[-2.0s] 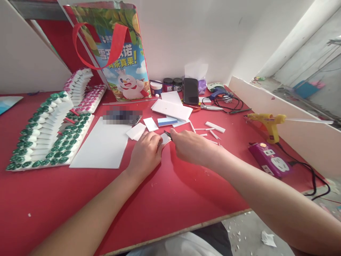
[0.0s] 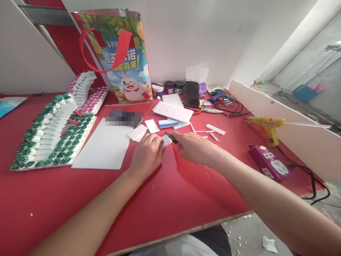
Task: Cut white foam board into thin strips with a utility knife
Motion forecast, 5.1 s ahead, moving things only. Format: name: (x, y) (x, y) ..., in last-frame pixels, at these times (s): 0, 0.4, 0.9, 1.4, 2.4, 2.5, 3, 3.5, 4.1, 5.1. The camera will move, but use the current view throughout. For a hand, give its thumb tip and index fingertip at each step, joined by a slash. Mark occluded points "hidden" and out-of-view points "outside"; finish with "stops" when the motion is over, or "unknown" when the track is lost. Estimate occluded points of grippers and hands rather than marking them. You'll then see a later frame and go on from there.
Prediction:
green and black utility knife: (173, 138) (178, 146) (186, 121) (187, 129) (185, 127) (186, 123) (176, 127) (179, 126) (181, 131) (181, 137)
small white foam rectangle (template): (166, 141) (165, 140) (163, 134) (170, 143) (169, 134) (168, 128) (158, 133) (161, 138) (166, 141) (173, 151)
small white foam rectangle: (167, 141) (167, 140) (165, 134) (172, 143) (170, 136) (168, 129) (159, 134) (162, 139) (164, 143) (173, 153)
left hand: (163, 144)/(163, 146) (163, 143)/(163, 146) (160, 139)/(161, 133) (165, 146)/(171, 140) (166, 143)/(162, 120) (159, 135)/(153, 120) (154, 135)/(158, 136) (157, 140)/(164, 135) (160, 138)/(163, 131) (167, 157)/(168, 152)
right hand: (183, 145)/(175, 141) (192, 157)/(182, 145) (177, 123)/(184, 128) (174, 136)/(179, 132) (175, 134)/(179, 132) (174, 130)/(177, 129) (165, 134)/(170, 133) (167, 135)/(172, 134) (169, 134)/(178, 136) (169, 144)/(180, 144)

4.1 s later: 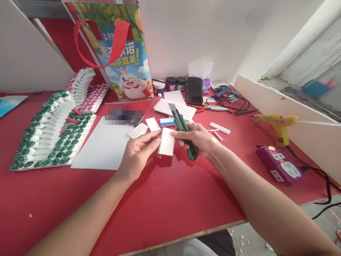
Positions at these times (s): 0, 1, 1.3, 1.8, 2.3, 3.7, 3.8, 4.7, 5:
green and black utility knife: (183, 130) (184, 137) (182, 137) (181, 137) (182, 139) (176, 142) (175, 143) (198, 151) (180, 144)
small white foam rectangle (template): (167, 142) (174, 152) (174, 154) (172, 152) (170, 149) stops
small white foam rectangle: (166, 143) (175, 153) (175, 155) (173, 154) (172, 149) stops
left hand: (161, 138)/(165, 131) (169, 158)/(170, 153) (171, 162)/(170, 159) (171, 159)/(170, 152) (172, 155)/(171, 145) (171, 155)/(173, 147) stops
right hand: (170, 134)/(180, 136) (171, 144)/(182, 144) (171, 146)/(181, 146) (172, 139)/(180, 143) (189, 146)/(187, 149) unknown

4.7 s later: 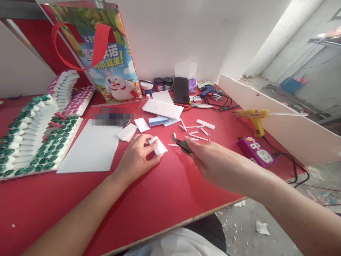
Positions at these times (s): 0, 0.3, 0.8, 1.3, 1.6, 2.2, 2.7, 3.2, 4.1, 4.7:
green and black utility knife: (184, 146) (167, 140) (165, 142) (172, 150) (179, 158) (184, 135) (170, 130) (166, 134) (165, 130) (167, 129)
small white foam rectangle (template): (158, 146) (159, 146) (158, 146) (158, 146) (159, 146) (157, 140) (154, 132) (149, 136) (149, 136) (145, 137)
small white foam rectangle: (160, 147) (161, 147) (160, 147) (160, 147) (160, 147) (158, 141) (153, 133) (148, 137) (149, 137) (145, 138)
left hand: (160, 152)/(161, 145) (161, 151)/(161, 145) (161, 150)/(161, 144) (163, 152)/(161, 143) (163, 151)/(161, 143) (157, 150)/(156, 126) (144, 137)/(144, 120) (144, 134)/(144, 120) (140, 129)/(144, 122) (143, 134)/(140, 126)
right hand: (198, 158)/(186, 147) (177, 150)/(171, 143) (177, 151)/(172, 149) (187, 161)/(177, 149) (197, 174)/(181, 152) (169, 137)/(177, 143) (158, 133)/(168, 137) (155, 137)/(158, 141) (151, 137)/(158, 138) (154, 140)/(161, 138)

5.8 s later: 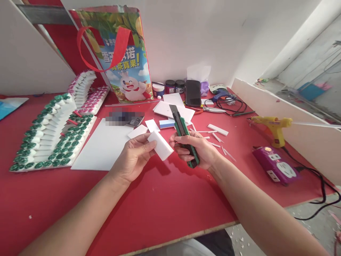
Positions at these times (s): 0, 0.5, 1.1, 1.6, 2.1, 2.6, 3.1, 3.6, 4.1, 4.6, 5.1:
green and black utility knife: (184, 135) (180, 137) (180, 139) (181, 138) (186, 136) (183, 146) (167, 136) (162, 135) (163, 136) (183, 148) (174, 145)
small white foam rectangle (template): (161, 145) (167, 151) (170, 153) (168, 153) (167, 153) (167, 152) (165, 149) (162, 153) (163, 153) (168, 151) (168, 150)
small white foam rectangle: (161, 146) (167, 152) (171, 155) (169, 154) (169, 153) (168, 152) (166, 149) (163, 154) (164, 153) (170, 151) (170, 150)
left hand: (158, 141)/(158, 134) (166, 145)/(161, 136) (169, 161)/(169, 156) (168, 161)/(166, 154) (170, 158)/(166, 152) (169, 158)/(165, 153) (161, 159)/(165, 153) (161, 159)/(164, 152) (163, 158)/(164, 153) (170, 155)/(166, 150) (169, 154)/(165, 150)
right hand: (175, 138)/(175, 142) (167, 149)/(177, 151) (171, 152)/(180, 153) (170, 145)/(181, 150) (181, 140)/(185, 141) (183, 154)/(185, 153) (165, 157)/(169, 143) (163, 157)/(167, 145) (164, 156)/(167, 145) (191, 154)/(183, 152) (187, 154)/(177, 149)

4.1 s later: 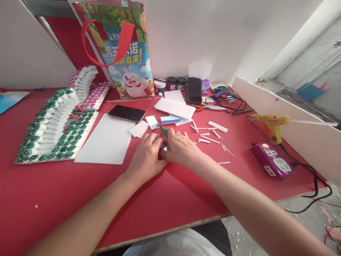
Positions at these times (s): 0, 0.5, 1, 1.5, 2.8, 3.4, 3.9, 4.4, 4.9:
green and black utility knife: (164, 132) (184, 143) (176, 140) (176, 141) (189, 159) (179, 144) (187, 155) (196, 123) (191, 127)
small white foam rectangle (template): (165, 148) (170, 146) (170, 145) (169, 145) (169, 145) (169, 146) (169, 145) (162, 133) (147, 130)
small white foam rectangle: (165, 149) (172, 146) (172, 145) (171, 146) (171, 146) (172, 146) (171, 145) (165, 132) (160, 131)
left hand: (164, 153)/(166, 148) (172, 150)/(167, 145) (171, 149)/(167, 146) (170, 149)/(167, 144) (173, 149)/(167, 144) (172, 150)/(167, 143) (173, 149)/(167, 145) (162, 137)/(158, 126) (137, 121)/(158, 126)
right hand: (166, 151)/(168, 141) (192, 149)/(184, 147) (188, 149)/(178, 145) (190, 150)/(184, 152) (210, 174)/(194, 156) (192, 153)/(184, 149) (202, 170)/(189, 155) (186, 121)/(193, 126) (200, 135)/(196, 134)

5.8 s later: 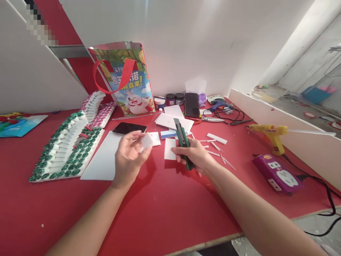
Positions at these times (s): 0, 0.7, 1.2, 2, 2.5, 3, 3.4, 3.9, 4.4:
green and black utility knife: (183, 142) (175, 120) (166, 130) (183, 138) (175, 139) (174, 140) (172, 141) (170, 143) (171, 143)
small white foam rectangle (template): (146, 142) (135, 138) (156, 150) (152, 143) (163, 151) (165, 150) (164, 149) (163, 152) (163, 153)
small white foam rectangle: (170, 149) (140, 143) stops
bluish-white foam rectangle: (168, 134) (168, 134) (169, 138) (170, 145) (166, 149) (166, 149) (162, 150) (161, 152) (161, 153)
long white foam board piece: (174, 122) (174, 122) (173, 123) (169, 127) stops
left hand: (150, 145)/(140, 134) (140, 140)/(128, 131) (159, 158)/(155, 143) (157, 154)/(146, 134) (164, 163)/(162, 141) (165, 160)/(162, 137) (159, 147)/(164, 145) (160, 148)/(165, 151) (161, 148)/(168, 151)
right hand: (171, 149)/(180, 147) (178, 133)/(174, 127) (174, 137)/(171, 134) (173, 140)/(180, 143) (170, 147)/(174, 147) (165, 148)/(173, 147) (163, 151)/(171, 147) (163, 151)/(170, 153) (162, 152)/(170, 154)

